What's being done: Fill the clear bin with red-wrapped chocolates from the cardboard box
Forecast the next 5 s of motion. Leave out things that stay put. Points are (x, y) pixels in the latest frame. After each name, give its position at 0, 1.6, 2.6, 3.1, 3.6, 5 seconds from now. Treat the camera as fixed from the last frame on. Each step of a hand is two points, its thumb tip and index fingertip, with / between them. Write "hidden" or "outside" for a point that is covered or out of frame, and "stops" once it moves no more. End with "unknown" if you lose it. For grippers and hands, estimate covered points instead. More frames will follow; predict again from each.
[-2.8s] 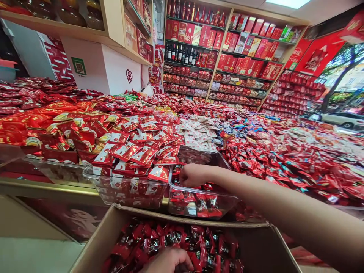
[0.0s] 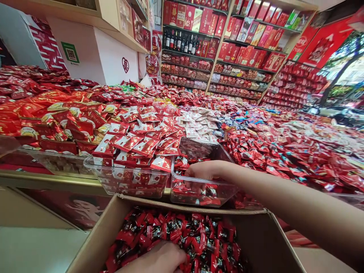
right hand: (191, 193)/(187, 192) (192, 192)/(189, 187) (196, 191)/(193, 189) (193, 175)/(193, 174) (193, 184)/(194, 180) (202, 195)/(201, 190)

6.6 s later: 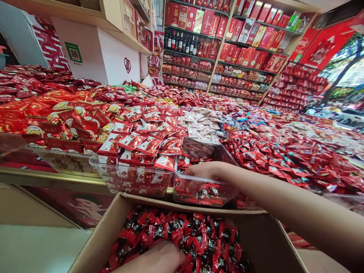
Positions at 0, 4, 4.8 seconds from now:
red and black wrapped chocolate: hidden (194, 235) (221, 220)
red and black wrapped chocolate: hidden (182, 239) (191, 257)
left hand: outside (198, 253)/(195, 237) (195, 269)/(197, 260)
right hand: (186, 195)/(180, 191) (196, 233)/(199, 239) (233, 218)/(225, 213)

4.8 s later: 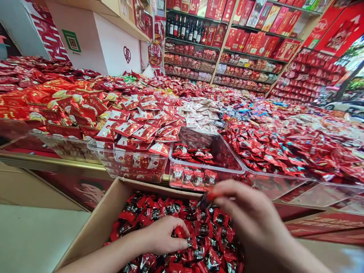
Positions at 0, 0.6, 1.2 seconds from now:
red and black wrapped chocolate: (182, 234) (179, 232) (183, 226)
left hand: (185, 244)/(188, 237) (182, 242)/(186, 236) (180, 239)/(191, 222)
right hand: (218, 198)/(212, 194) (206, 173)/(203, 173) (203, 154)/(200, 157)

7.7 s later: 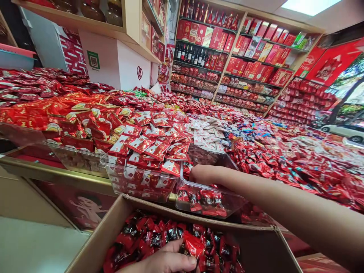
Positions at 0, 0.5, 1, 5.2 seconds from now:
red-wrapped chocolate: (193, 246) hidden hidden (198, 261)
right hand: (195, 187)/(193, 186) (195, 184)/(195, 183) (192, 182)/(193, 182) (204, 209)/(200, 198)

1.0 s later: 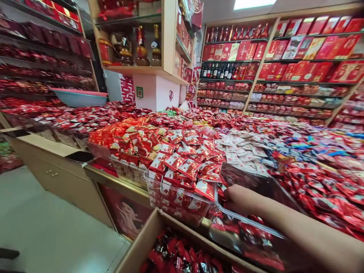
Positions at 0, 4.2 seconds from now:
left hand: (211, 236)/(218, 238) outside
right hand: (228, 205)/(230, 205) (249, 246)/(240, 229)

